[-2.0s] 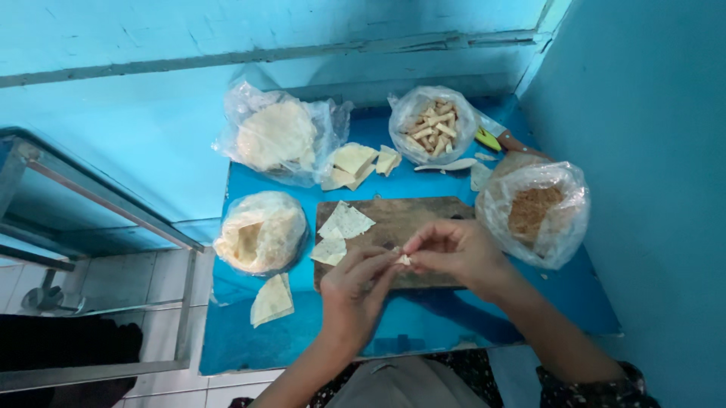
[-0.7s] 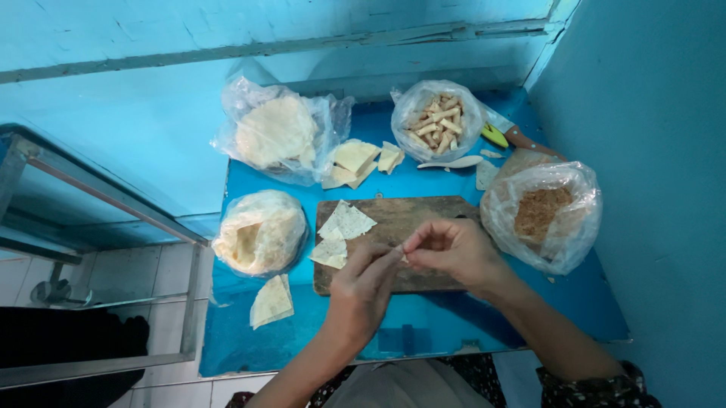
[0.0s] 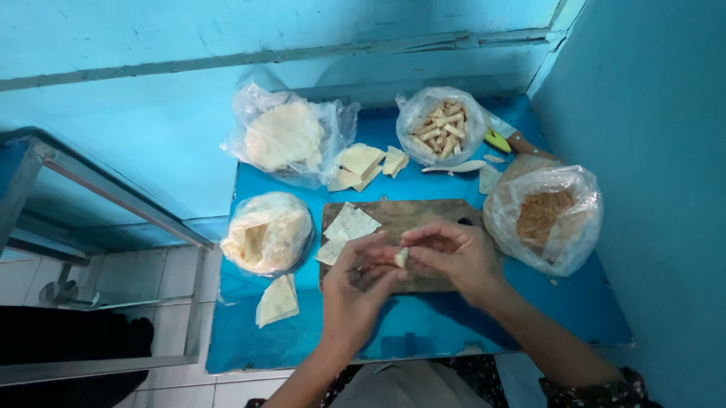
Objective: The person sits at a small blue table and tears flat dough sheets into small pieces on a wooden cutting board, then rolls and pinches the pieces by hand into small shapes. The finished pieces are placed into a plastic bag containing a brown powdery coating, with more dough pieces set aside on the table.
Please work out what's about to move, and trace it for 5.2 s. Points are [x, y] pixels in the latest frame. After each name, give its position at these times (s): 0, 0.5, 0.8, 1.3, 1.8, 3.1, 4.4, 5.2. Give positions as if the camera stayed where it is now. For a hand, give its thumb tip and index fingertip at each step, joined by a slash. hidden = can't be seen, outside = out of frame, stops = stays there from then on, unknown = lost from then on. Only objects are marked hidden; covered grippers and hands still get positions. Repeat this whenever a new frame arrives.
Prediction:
small rolled dough piece: [402, 257] [396, 248] [402, 264] [415, 284] [414, 277] hidden hidden hidden
triangular dough wrapper: [330, 252] [330, 252] [330, 252] [330, 252] [330, 252] [346, 253] [350, 236] [358, 254]
left hand: [398, 275]/[384, 239] [391, 258]/[391, 247] [396, 275]/[390, 261] [402, 292]/[404, 275] [399, 302]/[408, 276] [338, 276]/[340, 259] [343, 237]/[330, 211] [276, 279]/[277, 258]
right hand: [418, 254]/[411, 238] [409, 262]/[407, 245] [431, 268]/[424, 244] [434, 285]/[432, 269] [420, 278]/[428, 244] [411, 189]/[401, 166] [362, 243]/[350, 207] [368, 293]/[357, 272]

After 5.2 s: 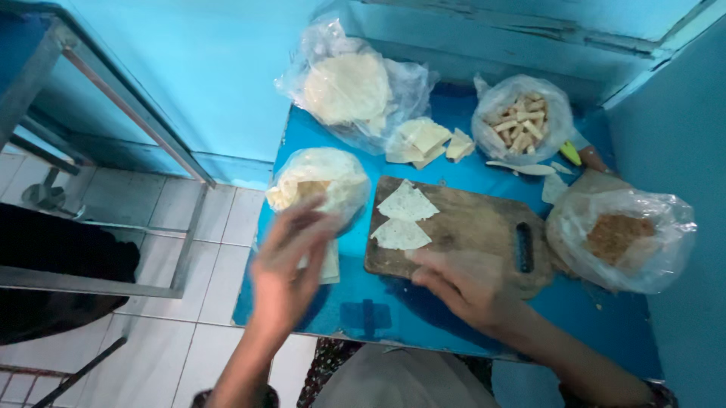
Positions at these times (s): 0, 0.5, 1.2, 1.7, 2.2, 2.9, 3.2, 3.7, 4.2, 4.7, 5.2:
stack of fan-shaped dough wrappers: [328, 264] [320, 276] [342, 266] [454, 272] [448, 276] [413, 316] [420, 309] [422, 300] stops
left hand: [323, 241]/[331, 220] [312, 286]/[303, 271] [292, 288]/[276, 271] [368, 265]/[384, 243] [374, 266]/[385, 243] [383, 257]/[389, 226] [380, 251]/[387, 218] [392, 260]/[398, 231] [379, 260]/[389, 236] [379, 238]/[395, 211] [385, 231]/[394, 212]
right hand: [417, 278]/[411, 254] [316, 276]/[294, 255] [355, 268]/[333, 251] [468, 268]/[443, 257] [464, 280]/[458, 271] [427, 316]/[415, 300] [436, 328]/[418, 293] [414, 166]/[414, 133] [328, 217]/[283, 195] [329, 193]/[296, 167] [436, 225]/[420, 188]

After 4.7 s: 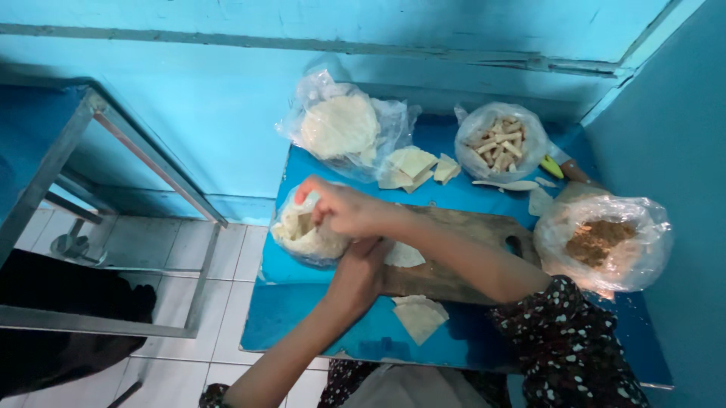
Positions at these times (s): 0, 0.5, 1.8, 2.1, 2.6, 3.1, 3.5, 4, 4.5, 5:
left hand: [378, 264]/[391, 236] [383, 256]/[390, 238] [386, 249]/[388, 236] [382, 255]/[384, 244] [369, 267]/[385, 242] [356, 261]/[362, 248] [369, 253]/[365, 244] [380, 252]/[375, 245] [380, 252]/[375, 247] [373, 249]/[375, 242]
right hand: [327, 224]/[295, 202] [431, 246]/[413, 213] [438, 252]/[416, 212] [475, 269]/[461, 248] [569, 265]/[563, 232] [576, 275]/[554, 239] [599, 238]/[621, 206] [398, 248]/[407, 210] [417, 267]/[398, 233] [402, 248]/[396, 220]

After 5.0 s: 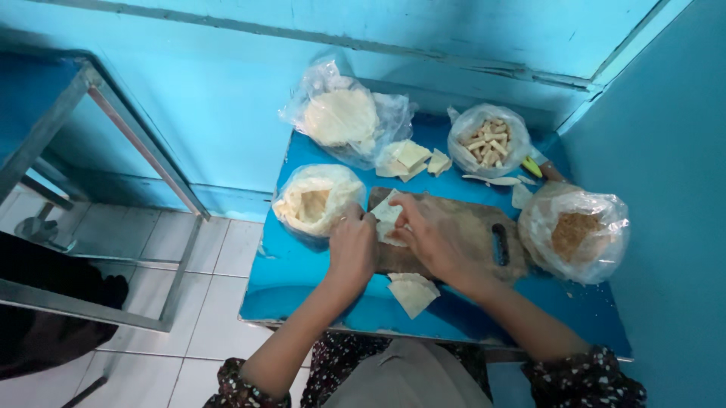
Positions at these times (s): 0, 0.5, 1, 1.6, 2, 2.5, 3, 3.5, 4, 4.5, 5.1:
left hand: [368, 233]/[370, 227] [377, 226]/[374, 225] [387, 238]/[391, 226] [387, 246]/[388, 240] [377, 257]/[383, 244] [384, 238]/[386, 231] [393, 254]/[398, 242] [392, 255]/[393, 247] [392, 250]/[391, 241] [390, 246]/[395, 235] [365, 236]/[381, 202]
right hand: [398, 229]/[395, 202] [422, 243]/[420, 209] [413, 252]/[413, 214] [409, 244]/[409, 211] [407, 244]/[406, 218] [401, 241]/[403, 221] [402, 252]/[403, 239] [407, 252]/[408, 236] [408, 256]/[409, 238] [408, 251]/[406, 236] [405, 211]/[403, 195]

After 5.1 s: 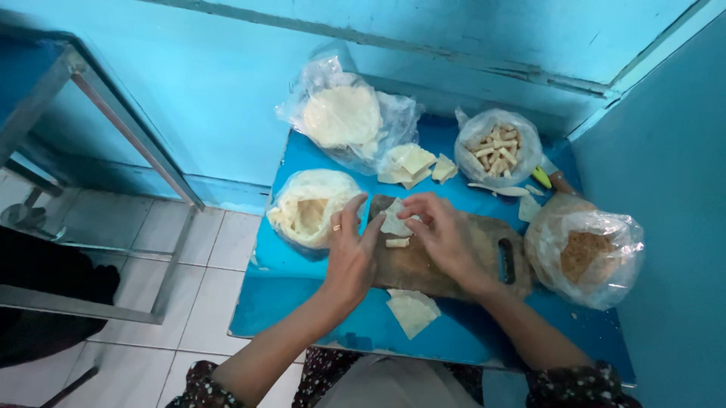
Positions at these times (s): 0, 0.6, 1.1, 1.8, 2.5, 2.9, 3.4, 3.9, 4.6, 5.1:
triangular dough wrapper: [397, 243] [429, 204] hidden hidden hidden hidden hidden hidden hidden hidden
triangular dough wrapper: [396, 220] [396, 220] [407, 219] [405, 237] [404, 246] stops
left hand: [361, 246]/[380, 211] [378, 239]/[380, 223] [383, 236]/[385, 221] [386, 260]/[388, 248] [386, 255]/[377, 247] [379, 252]/[374, 244] [385, 250]/[379, 242] [385, 248]/[380, 242] [380, 256]/[381, 245] [378, 256]/[382, 240]
right hand: [405, 222]/[404, 204] [436, 206]/[443, 177] [525, 155]/[552, 115] [422, 251]/[417, 221] [557, 284]/[558, 248] [562, 270]/[566, 237] [591, 249]/[628, 222] [404, 247]/[416, 205] [422, 253]/[420, 227] [429, 254]/[433, 218]

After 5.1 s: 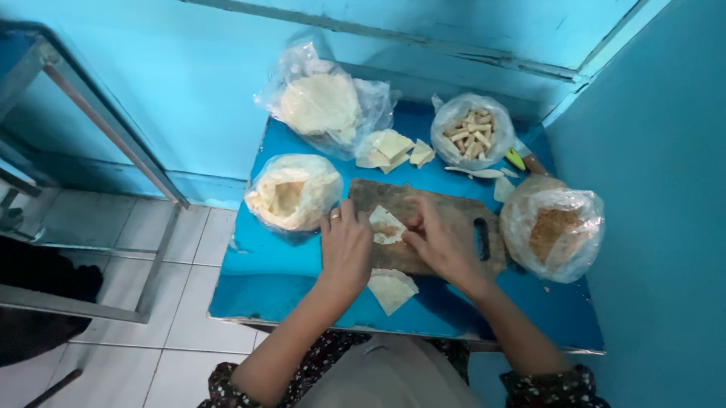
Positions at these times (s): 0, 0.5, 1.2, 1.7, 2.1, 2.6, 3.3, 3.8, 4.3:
left hand: [358, 240]/[360, 224] [369, 226]/[368, 216] [377, 240]/[383, 228] [371, 244]/[372, 234] [380, 228]/[377, 217] [372, 231]/[372, 223] [377, 221]/[379, 215] [382, 220]/[384, 209] [380, 198]/[386, 175]
right hand: [406, 236]/[409, 200] [403, 227]/[410, 195] [398, 232]/[397, 201] [400, 241]/[399, 230] [393, 230]/[399, 222] [394, 240]/[395, 227] [394, 229]/[396, 220] [395, 221]/[398, 205] [395, 195]/[399, 189]

